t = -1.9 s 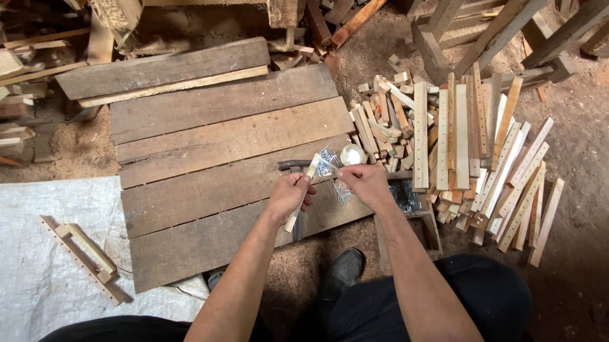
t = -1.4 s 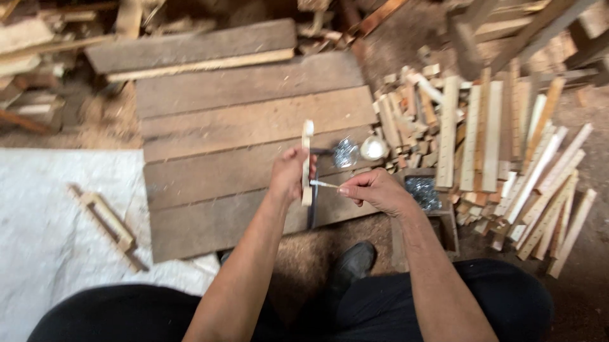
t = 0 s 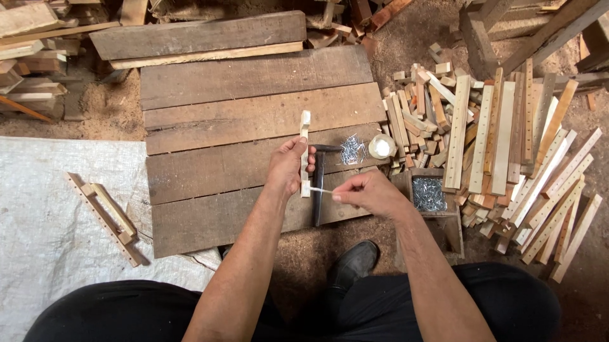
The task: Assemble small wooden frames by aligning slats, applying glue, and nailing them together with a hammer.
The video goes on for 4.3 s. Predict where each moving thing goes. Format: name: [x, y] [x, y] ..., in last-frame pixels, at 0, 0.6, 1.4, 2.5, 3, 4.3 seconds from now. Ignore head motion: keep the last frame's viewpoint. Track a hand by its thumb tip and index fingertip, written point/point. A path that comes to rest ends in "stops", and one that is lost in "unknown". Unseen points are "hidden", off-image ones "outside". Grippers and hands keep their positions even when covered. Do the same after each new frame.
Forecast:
small wooden handle with block ends: [304, 155] [289, 169] [287, 175] [287, 175] [284, 170] [306, 146]
pale wooden slat with drilled holes: [503, 138] [503, 138] [534, 135] [281, 134] [256, 160] [294, 152]
thin glue applicator stick: [323, 191] [384, 155] stops
left hand: [306, 140]/[308, 139] [286, 162]/[286, 162] [472, 191]/[469, 183] [285, 138]/[285, 136] [259, 155]/[260, 154] [304, 135]/[295, 138]
right hand: [336, 199]/[334, 195] [383, 162]/[389, 159] [483, 181]/[498, 180] [304, 191]/[305, 197] [277, 183]/[279, 180] [324, 175]/[322, 164]

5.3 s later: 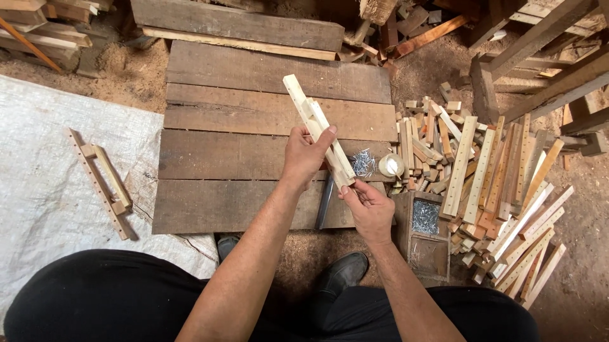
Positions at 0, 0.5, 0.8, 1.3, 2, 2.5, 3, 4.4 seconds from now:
small wooden handle with block ends: [330, 143] [330, 140] [331, 139] [330, 139] [339, 144] [340, 144] [354, 156] [308, 170]
pale wooden slat with drilled holes: [319, 142] [320, 143] [321, 140] [321, 142] [333, 130] [333, 130] [351, 158] [298, 167]
left hand: [334, 127]/[318, 131] [334, 124]/[317, 129] [335, 123]/[319, 128] [332, 124]/[318, 128] [337, 124]/[330, 120] [336, 126]/[330, 120] [363, 155]/[353, 141] [298, 158]/[300, 163]
right hand: [344, 190]/[351, 179] [350, 186]/[354, 176] [351, 184]/[353, 176] [349, 185]/[352, 176] [343, 184]/[354, 178] [345, 184]/[355, 179] [351, 178]/[348, 185] [319, 167]/[305, 187]

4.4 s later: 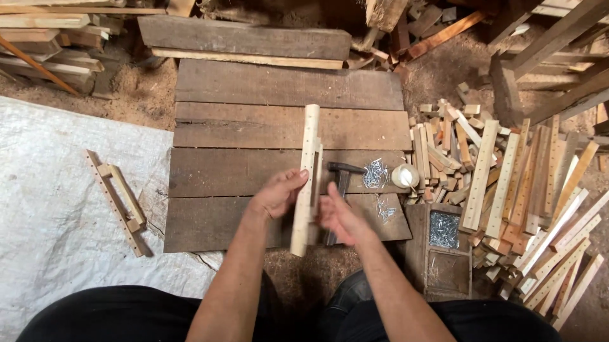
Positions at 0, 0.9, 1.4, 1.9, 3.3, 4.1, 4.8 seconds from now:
small wooden handle with block ends: [317, 182] [305, 172] hidden hidden hidden hidden hidden
small steel nail: hidden hidden hidden hidden [353, 172] [307, 157] [310, 154]
left hand: [306, 171]/[308, 175] [315, 182]/[304, 178] [303, 163]/[299, 157] [312, 161]/[308, 147] [347, 168]/[351, 169] [309, 153]/[310, 152] [306, 157]/[310, 153]
right hand: [328, 181]/[314, 199] [318, 162]/[323, 162] [308, 159]/[312, 158] [364, 165]/[367, 165] [366, 161]/[361, 163] [335, 179]/[344, 178] [335, 193]/[346, 195]

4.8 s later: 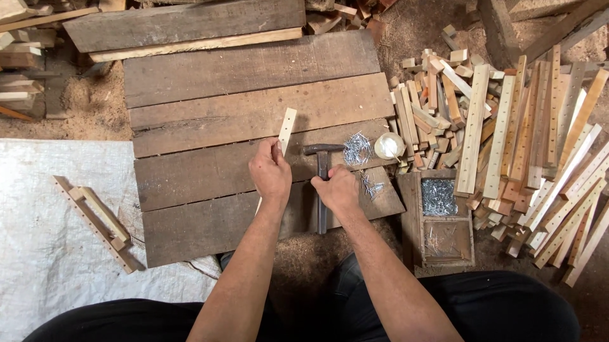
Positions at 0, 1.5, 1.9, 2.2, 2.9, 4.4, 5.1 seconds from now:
pale wooden slat with drilled holes: [273, 166] [273, 171] [274, 171] [271, 171] [270, 168] [276, 170] [247, 172]
dark hammer: [323, 181] [293, 157] [291, 158] [292, 155] [294, 152] [328, 165] [328, 177]
left hand: [276, 148]/[278, 143] [281, 148]/[282, 145] [281, 149]/[282, 144] [277, 152]/[277, 146] [276, 151]/[270, 139] [279, 150]/[278, 149] [245, 162]/[227, 138]
right hand: [315, 180]/[328, 180] [302, 178]/[302, 155] [300, 177]/[299, 155] [302, 177]/[301, 155] [305, 174]/[301, 150] [325, 171]/[329, 158] [297, 173]/[295, 168]

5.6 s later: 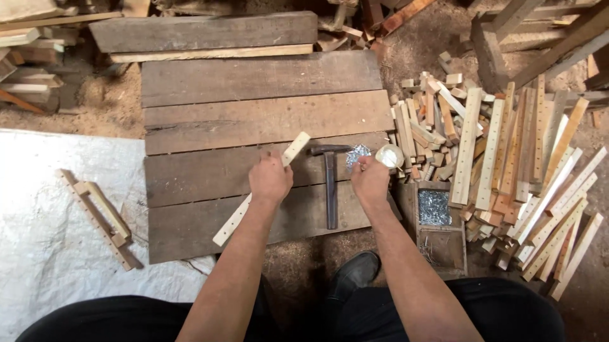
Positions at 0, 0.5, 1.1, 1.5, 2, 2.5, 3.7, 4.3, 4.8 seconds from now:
dark hammer: [331, 181] [331, 181] [331, 181] [330, 180] [334, 173] [318, 159] [311, 165] stops
small steel nail: hidden hidden [315, 163] [272, 158] [279, 160] hidden hidden hidden hidden
left hand: [288, 169]/[278, 163] [338, 167]/[332, 155] [316, 163]/[318, 163] [273, 158]/[277, 155] [278, 160]/[279, 158] [283, 164]/[285, 162] [291, 171]/[284, 161] [294, 169]/[289, 160] [292, 164]/[291, 164]
right hand: [354, 165]/[357, 163] [361, 163]/[363, 161] [318, 162]/[314, 151] [315, 176]/[329, 173] [329, 177]/[326, 183] [317, 176]/[312, 171] [309, 190]/[309, 159] [312, 190]/[314, 164] [311, 190]/[313, 166]

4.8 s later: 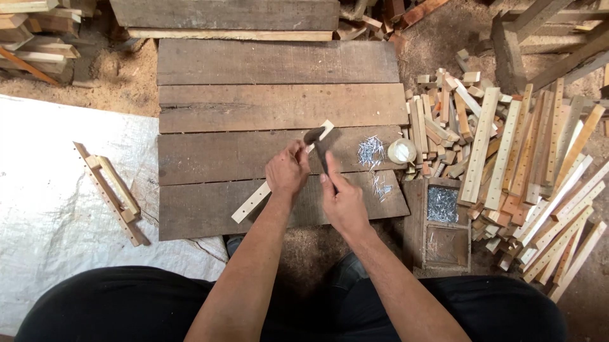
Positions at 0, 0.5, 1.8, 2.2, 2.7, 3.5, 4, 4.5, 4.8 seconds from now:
pale wooden slat with drilled holes: [283, 172] [283, 173] [281, 175] [283, 172] [283, 173] [283, 173] [300, 160] [303, 143] [267, 174]
dark hammer: [323, 157] [327, 158] [327, 155] [323, 156] [326, 158] [318, 159] [332, 180] [332, 178] [331, 173]
left hand: [304, 154]/[303, 154] [308, 156]/[301, 149] [307, 160]/[299, 151] [307, 161]/[299, 155] [307, 161]/[300, 155] [307, 163]/[300, 157] [294, 128]/[321, 130] [322, 136]/[314, 131] [292, 157]/[283, 150]
right hand: [325, 179]/[328, 156] [330, 180]/[333, 156] [330, 180]/[335, 157] [326, 179]/[331, 155] [325, 175]/[329, 154] [322, 179]/[325, 154] [335, 181]/[334, 172] [328, 182]/[337, 172] [330, 184]/[339, 178]

